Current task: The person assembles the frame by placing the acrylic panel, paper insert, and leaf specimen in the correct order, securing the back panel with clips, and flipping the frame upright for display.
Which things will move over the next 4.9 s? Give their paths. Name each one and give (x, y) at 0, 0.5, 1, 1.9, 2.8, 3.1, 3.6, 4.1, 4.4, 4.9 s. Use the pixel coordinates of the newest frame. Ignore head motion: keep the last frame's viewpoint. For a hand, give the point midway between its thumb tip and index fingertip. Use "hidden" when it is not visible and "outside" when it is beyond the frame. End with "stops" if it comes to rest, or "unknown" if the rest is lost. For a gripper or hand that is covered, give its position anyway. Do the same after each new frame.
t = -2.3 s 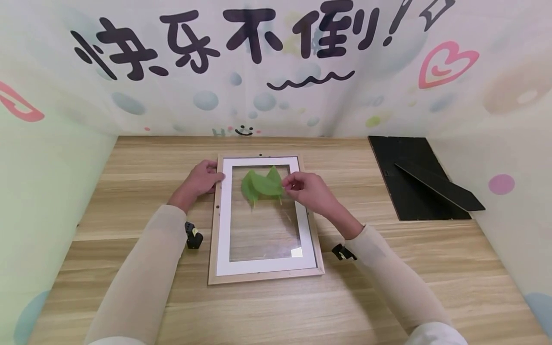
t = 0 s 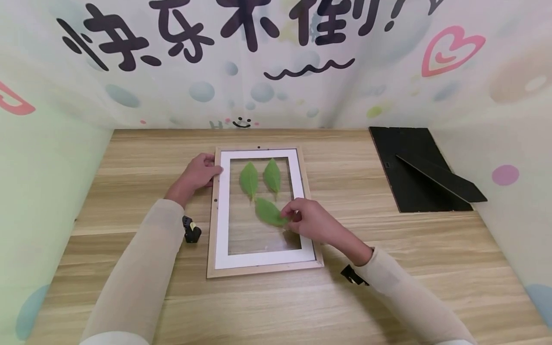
right hand: (284, 223) (274, 232) (268, 237) (271, 222) (336, 147) (370, 137) (412, 146) (431, 168) (449, 186) (457, 205)

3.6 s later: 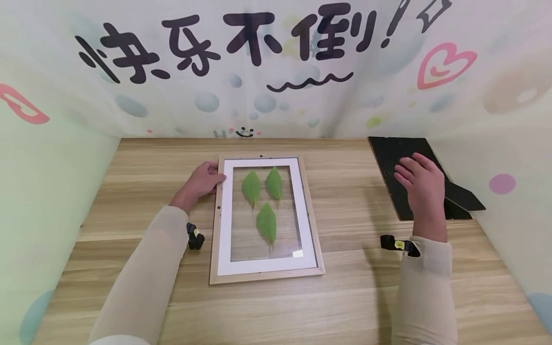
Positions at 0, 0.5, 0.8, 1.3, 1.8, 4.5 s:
black back panel with stand: (412, 156) (412, 156) (412, 156) (412, 156) (412, 156) (428, 172)
right hand: (409, 155) (428, 176) (446, 193) (455, 212) (456, 216) (444, 195)

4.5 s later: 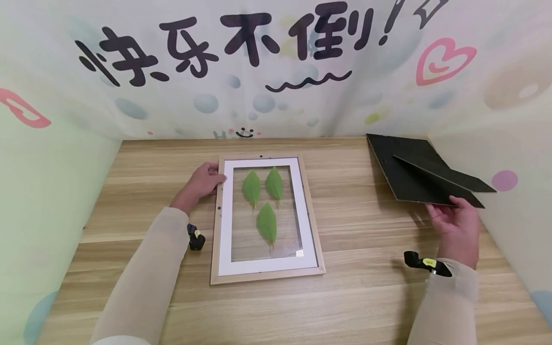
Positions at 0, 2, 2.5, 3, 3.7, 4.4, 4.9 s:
black back panel with stand: (421, 171) hidden (367, 176) (346, 177) (312, 177) (291, 183) (272, 183)
left hand: (221, 171) (208, 162) (211, 167) (215, 172) (224, 182) (224, 178) (215, 172)

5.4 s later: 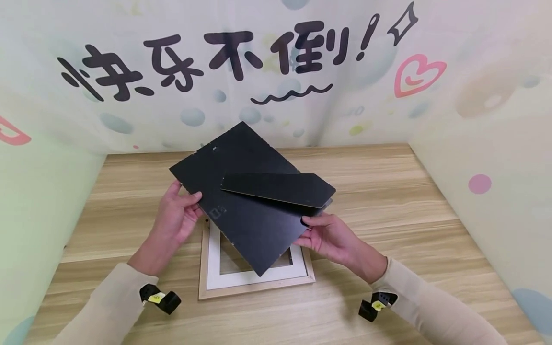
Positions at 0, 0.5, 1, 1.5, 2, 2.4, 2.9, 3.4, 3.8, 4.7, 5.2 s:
black back panel with stand: (251, 195) (248, 202) (245, 205) (244, 206) (250, 207) (250, 209) (251, 210) (253, 210) (253, 212) stops
left hand: (197, 181) (195, 182) (198, 175) (199, 174) (201, 170) (205, 171) (208, 171) (211, 171) (209, 173) (207, 179) (208, 182)
right hand: (298, 214) (312, 207) (298, 193) (292, 197) (296, 209) (298, 215) (299, 217) (298, 219) (297, 218) stops

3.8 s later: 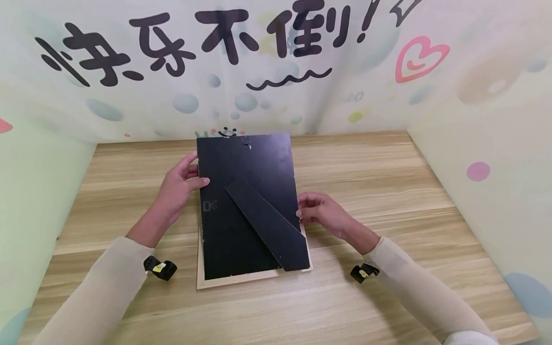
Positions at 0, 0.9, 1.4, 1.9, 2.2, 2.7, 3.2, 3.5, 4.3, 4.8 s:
black back panel with stand: (250, 203) (250, 207) (250, 207) (250, 209) stops
left hand: (204, 164) (201, 170) (203, 173) (204, 176) (205, 177) (204, 180) (205, 185) (206, 190) (205, 190) (211, 193)

